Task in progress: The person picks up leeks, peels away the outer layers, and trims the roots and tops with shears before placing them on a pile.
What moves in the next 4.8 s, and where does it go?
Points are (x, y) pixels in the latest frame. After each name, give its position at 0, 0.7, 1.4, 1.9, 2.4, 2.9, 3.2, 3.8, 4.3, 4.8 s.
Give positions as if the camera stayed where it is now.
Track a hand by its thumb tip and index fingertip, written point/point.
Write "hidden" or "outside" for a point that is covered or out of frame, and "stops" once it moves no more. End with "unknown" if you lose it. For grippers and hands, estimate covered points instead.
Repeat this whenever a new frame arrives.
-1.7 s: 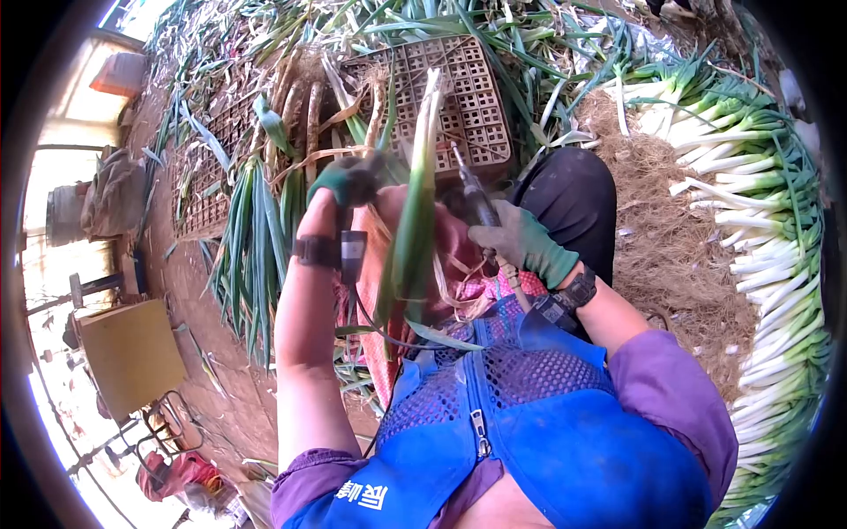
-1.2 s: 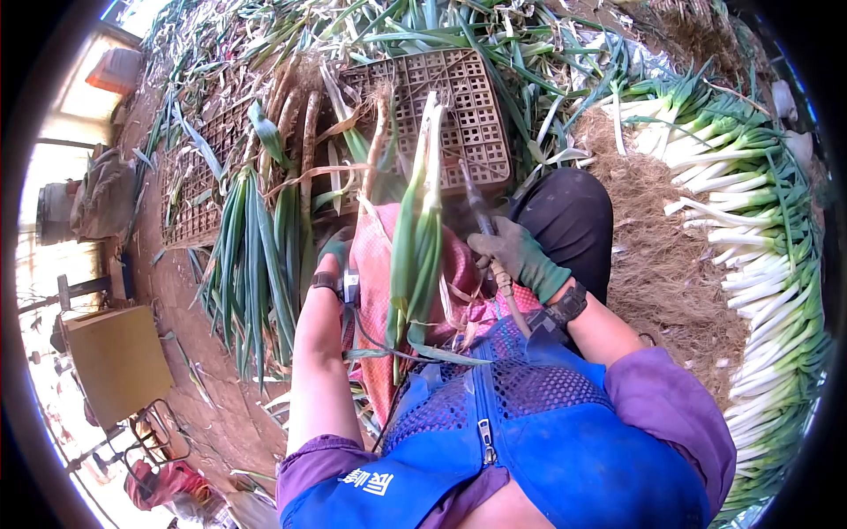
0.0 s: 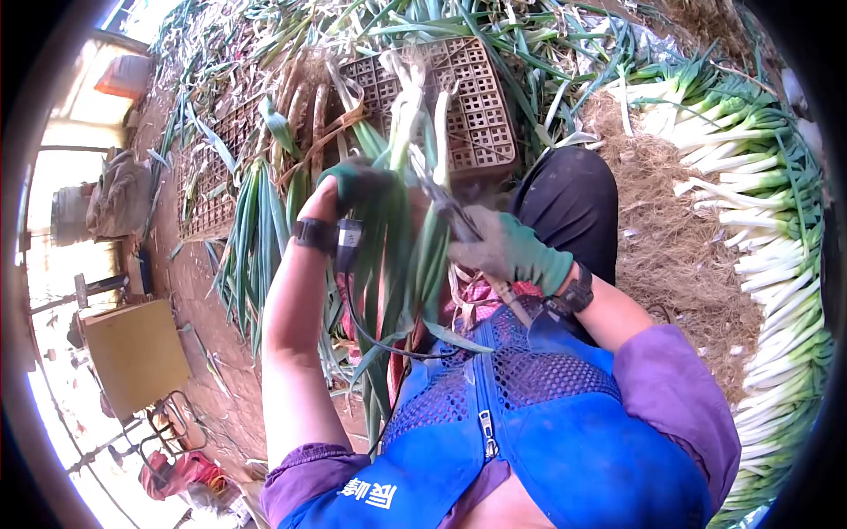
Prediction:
air nozzle gun with hose: (457, 218) (455, 235) (451, 133) (453, 127) (466, 158) (462, 176) (468, 177) (468, 183) (465, 215) (447, 207)
leek with long green leaves: (394, 185) (394, 190) (418, 176) (423, 176) (435, 217) (435, 217) (435, 217) (435, 217) (435, 217) hidden
thick leeks with green leaves: (318, 152) (318, 152) (318, 152) (318, 152) (318, 152) (318, 152) (308, 172) (302, 193) (399, 189) (392, 177)
left hand: (391, 174)/(391, 173) (389, 173)/(387, 185) (402, 169)/(391, 129) (432, 184)/(427, 197) (412, 182)/(418, 181) (342, 194)/(328, 173) (317, 188)/(313, 190) (306, 195)/(297, 187) (388, 178)/(388, 177) (389, 146)/(374, 174)
right hand: (455, 248)/(472, 234) (468, 279)/(476, 249) (444, 149)/(473, 148) (449, 144)/(472, 139) (462, 184)/(487, 164) (459, 216)/(474, 188) (467, 211)/(479, 184) (465, 213)/(480, 187) (473, 255)/(476, 226) (456, 248)/(451, 213)

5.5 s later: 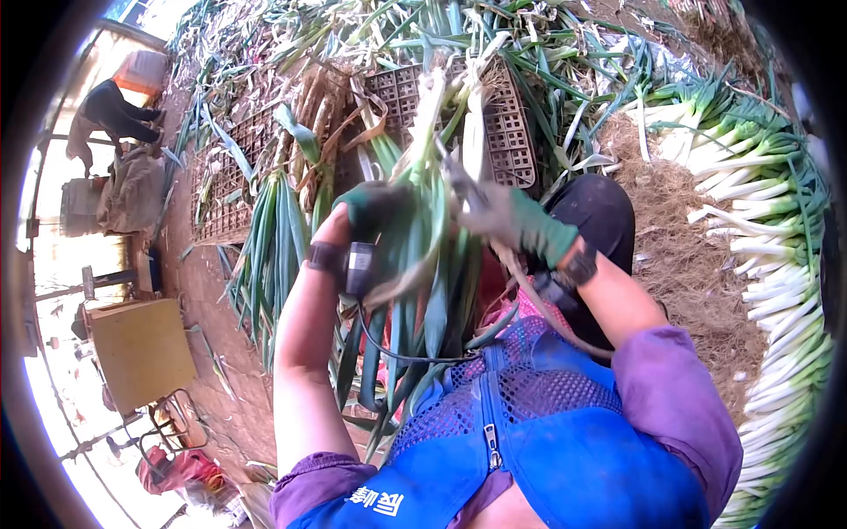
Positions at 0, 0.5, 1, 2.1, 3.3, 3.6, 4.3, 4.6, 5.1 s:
air nozzle gun with hose: (463, 185) (462, 119) (482, 195) (484, 201) (431, 214) (439, 133) (435, 179) (479, 189) (479, 188)
thick leeks with green leaves: (418, 185) (428, 197) (438, 201) stops
single leek with green leaves: hidden hidden (279, 193) (300, 203) (374, 178) (377, 188) (372, 203) stops
left hand: (417, 185)/(409, 199) (428, 199)/(415, 220) (328, 163)/(322, 160) (311, 199)/(309, 199) (377, 200)/(374, 185) (374, 211)/(378, 199) (363, 228)/(359, 231) (317, 218)/(298, 208) (315, 228)/(305, 217)
right hand: (462, 216)/(474, 210) (452, 136)/(471, 152) (483, 228)/(497, 208) (479, 239)/(486, 209) (431, 243)/(442, 224) (431, 159)/(447, 166) (437, 211)/(450, 203) (469, 220)/(485, 205) (471, 218)/(486, 213)

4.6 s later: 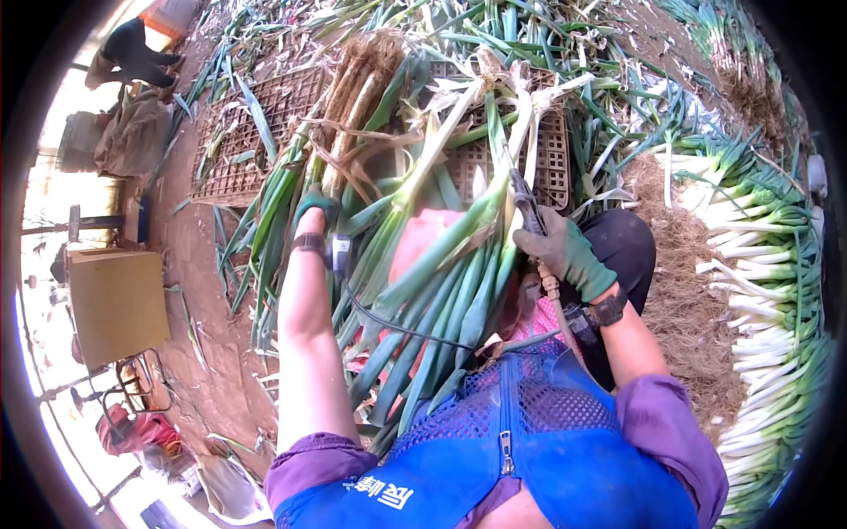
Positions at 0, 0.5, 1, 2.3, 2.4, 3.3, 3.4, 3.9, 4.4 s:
air nozzle gun with hose: (525, 205) (523, 203) (463, 220) (481, 147) (487, 139) (534, 171) stops
thick leeks with green leaves: (487, 205) (487, 205) (487, 205) (487, 205) (487, 205) (487, 205) (487, 205) (489, 197) (467, 207)
single leek with green leaves: (405, 198) (405, 198) (405, 198) (405, 198) (405, 198) (405, 198) (405, 198) (413, 177) (401, 165)
small bunch of leeks: (322, 196) (326, 192) (387, 180) (393, 175) (393, 173) (348, 136) (312, 131) (375, 165) (379, 145)
left hand: (339, 198)/(319, 183) (338, 209)/(327, 194) (393, 207)/(376, 184) (372, 180)/(385, 187) (375, 182)/(388, 188) (354, 134)/(343, 123) (319, 123)/(307, 120) (422, 190)/(398, 172) (402, 144)/(399, 138)
right hand: (518, 236)/(530, 223) (521, 234)/(532, 231) (478, 275)/(485, 254) (486, 184)/(499, 182) (491, 166)/(504, 177) (537, 171)/(542, 167) (527, 173)/(530, 169) (506, 167)/(500, 171) (479, 150)/(454, 152)

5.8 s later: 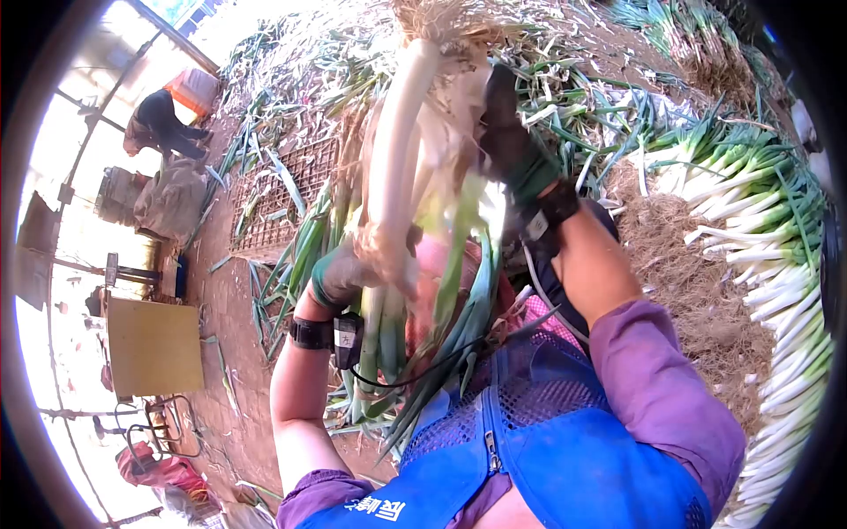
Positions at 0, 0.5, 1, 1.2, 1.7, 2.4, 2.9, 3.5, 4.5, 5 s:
thick leeks with green leaves: (384, 258) (378, 302) (368, 276) (326, 257) (270, 239) (268, 260) (278, 262) (268, 286) (503, 246) hidden
single leek with green leaves: (377, 264) (370, 308) (360, 279) (319, 261) (260, 250) (256, 275) (267, 274) (258, 295) (496, 245) hidden
small bunch of leeks: (377, 258) (373, 304) (364, 276) (323, 257) (268, 239) (263, 262) (277, 260) (263, 288) (502, 244) hidden
handful of leek peelings: (463, 145) (506, 110) (509, 133) (518, 325) (410, 45) hidden hidden hidden hidden hidden
strip of leek skin: hidden hidden hidden hidden hidden hidden (331, 256) (325, 183) hidden hidden
left hand: (394, 278)/(408, 234) (387, 323)/(395, 296) (387, 267)/(382, 238) (334, 236)/(331, 217) (248, 185)/(246, 180) (218, 259)/(238, 192) (244, 236)/(251, 212) (232, 253)/(236, 233) (520, 230)/(522, 185) (446, 62)/(430, 27)
right hand: (452, 128)/(444, 111) (499, 81)/(492, 71) (521, 161)/(493, 146) (543, 320)/(524, 309) (307, 198)/(281, 140) (325, 224)/(309, 214) (336, 287)/(348, 252) (347, 192)/(346, 192) (556, 203)/(552, 182) unknown

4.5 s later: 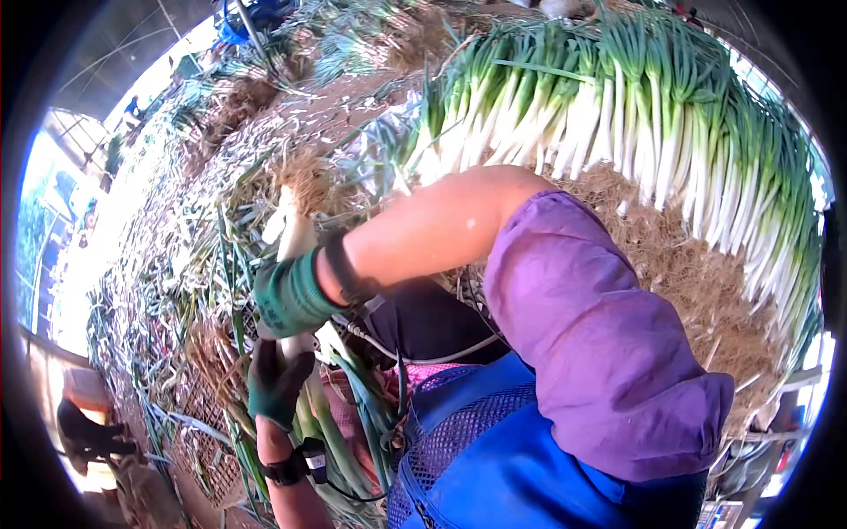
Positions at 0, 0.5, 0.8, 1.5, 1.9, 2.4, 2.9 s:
pair of leeks: (360, 384) (360, 384) (360, 384) (360, 384) (360, 384) (353, 370) (321, 376)
leek with long green leaves: hidden hidden hidden (352, 377) (320, 362) (307, 380) (306, 375)
thick leeks with green leaves: (304, 377) (600, 19) (699, 124) (634, 92) hidden hidden hidden
single leek with green leaves: (299, 381) (600, 21) (695, 122) (630, 94) hidden hidden hidden
small bunch of leeks: (302, 377) (602, 20) (701, 125) (636, 91) hidden hidden hidden
left hand: (306, 358)/(284, 329) (179, 314)/(159, 295) (276, 301)/(267, 296) (352, 357)/(353, 355) (325, 352)/(327, 346) (307, 386)/(307, 381) (265, 373)/(271, 368)
right hand: (305, 323)/(292, 313) (628, 53)/(641, 34) (687, 148)/(707, 147) (640, 118)/(651, 104) (385, 253)/(378, 247) (319, 341)/(327, 351) (285, 323)/(291, 330)

